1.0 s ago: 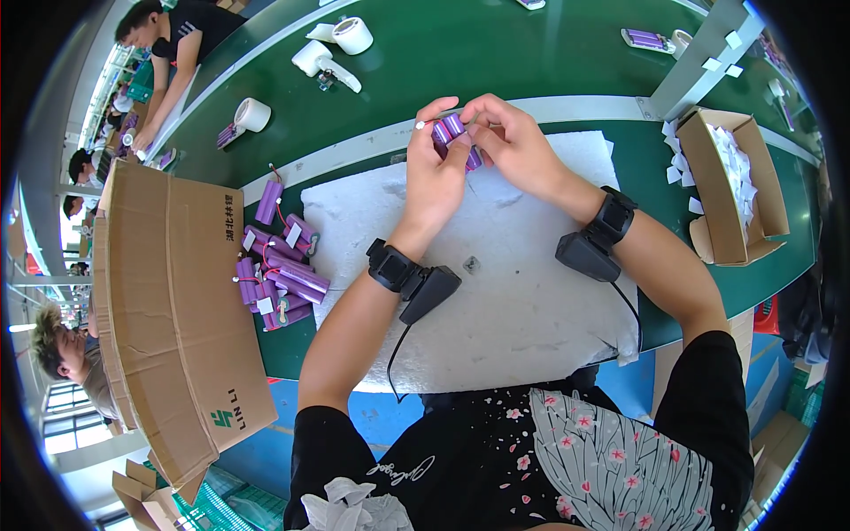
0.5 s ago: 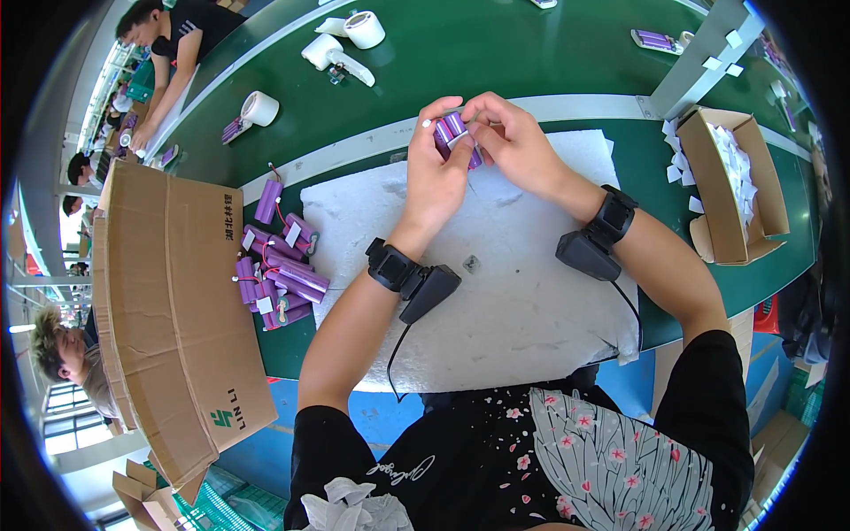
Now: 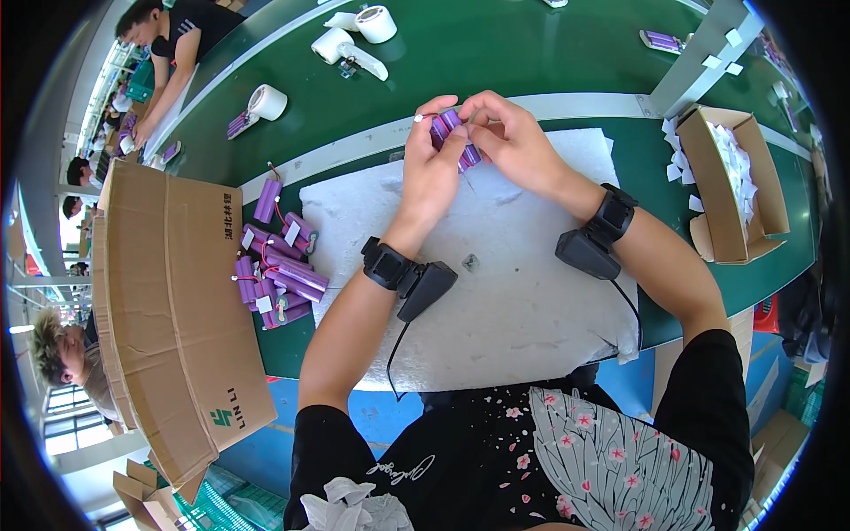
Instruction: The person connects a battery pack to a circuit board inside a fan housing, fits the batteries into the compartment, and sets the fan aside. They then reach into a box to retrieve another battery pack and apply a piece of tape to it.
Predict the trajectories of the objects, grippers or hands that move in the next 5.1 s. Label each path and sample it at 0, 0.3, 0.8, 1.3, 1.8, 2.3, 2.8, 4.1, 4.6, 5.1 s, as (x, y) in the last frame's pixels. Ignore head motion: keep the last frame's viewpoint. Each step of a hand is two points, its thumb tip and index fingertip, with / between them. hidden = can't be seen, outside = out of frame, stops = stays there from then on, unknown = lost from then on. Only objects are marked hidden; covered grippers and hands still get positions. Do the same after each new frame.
left hand: (460, 131)/(451, 98) (463, 145)/(457, 99) (463, 151)/(456, 99) (473, 151)/(462, 90) (473, 140)/(463, 92) (463, 129)/(457, 97) (459, 123)/(456, 100) (449, 114)/(449, 98) (455, 126)/(452, 100) (455, 136)/(452, 100)

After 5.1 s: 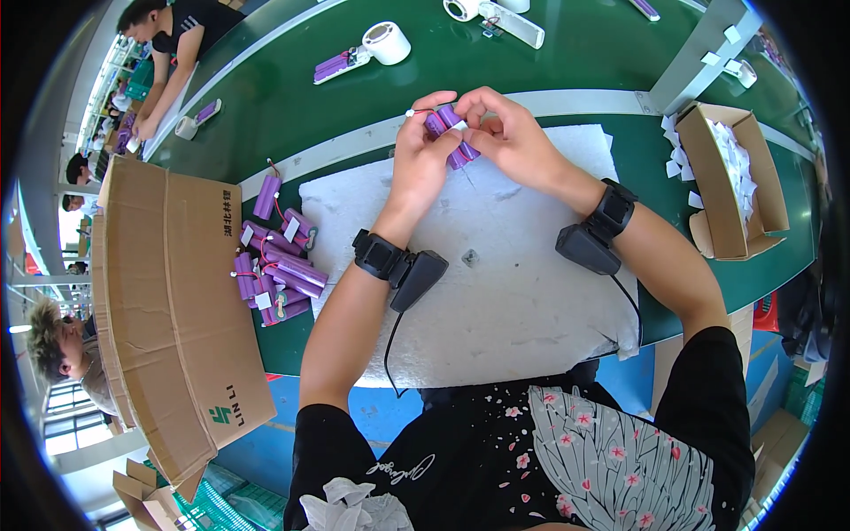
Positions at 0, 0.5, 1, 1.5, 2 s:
left hand: (454, 132)/(452, 96) (456, 137)/(454, 97) (458, 128)/(455, 98) (459, 119)/(456, 99) (454, 110)/(455, 98)

